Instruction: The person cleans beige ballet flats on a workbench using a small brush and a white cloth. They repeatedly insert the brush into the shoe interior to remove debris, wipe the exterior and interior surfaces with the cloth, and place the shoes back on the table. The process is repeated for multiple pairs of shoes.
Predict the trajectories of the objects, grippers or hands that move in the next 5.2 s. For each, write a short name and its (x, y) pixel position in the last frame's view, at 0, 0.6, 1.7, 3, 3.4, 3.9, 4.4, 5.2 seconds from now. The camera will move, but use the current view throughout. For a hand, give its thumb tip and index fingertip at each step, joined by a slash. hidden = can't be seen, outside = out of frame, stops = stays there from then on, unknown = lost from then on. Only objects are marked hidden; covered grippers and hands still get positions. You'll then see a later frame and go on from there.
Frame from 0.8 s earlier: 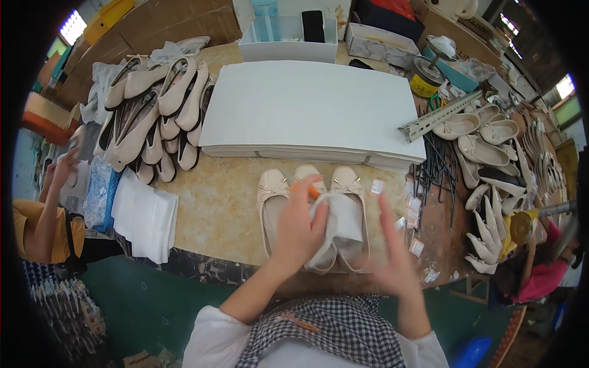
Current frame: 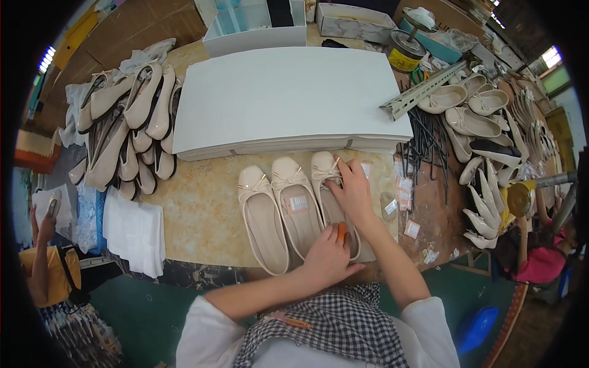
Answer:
beige ballet flat with bow: (262, 221) (262, 221) (262, 221) (262, 221) (262, 216) (258, 218) (243, 228) (247, 203)
white tissue paper: hidden (317, 195) (300, 201) hidden (290, 191) stops
white tissue paper: hidden hidden hidden (267, 200) (259, 206) (253, 198) hidden hidden
small orange tool: (341, 233) (369, 246) (317, 237) hidden (289, 254) (259, 246) hidden hidden
thin black stick: hidden hidden hidden hidden hidden hidden (427, 170) (265, 197)
left hand: (358, 268)/(342, 241) (354, 224)/(346, 215) (340, 261)/(320, 233) (252, 225)/(258, 220) (309, 265)/(296, 263) (278, 261)/(272, 249) (230, 243)/(245, 225) (249, 227)/(241, 202)
right hand: (330, 183)/(338, 156) (377, 205)/(374, 185) (302, 191)/(301, 167) (282, 216)/(276, 186) (260, 212)/(252, 195) (284, 195)/(279, 173) (432, 176)/(435, 170) (283, 231)/(281, 210)

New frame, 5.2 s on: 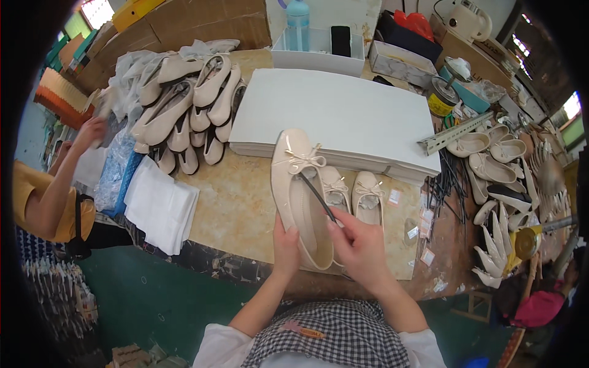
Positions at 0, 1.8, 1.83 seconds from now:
beige ballet flat with bow: (301, 198) (247, 209) (247, 209)
beige ballet flat with bow: (337, 204) (308, 201) (308, 201)
white tissue paper: (337, 199) (303, 187) (303, 187)
thin black stick: (318, 197) (237, 215) (237, 215)
left hand: (294, 221)/(288, 199) (297, 219)/(305, 204) (297, 219)/(305, 204)

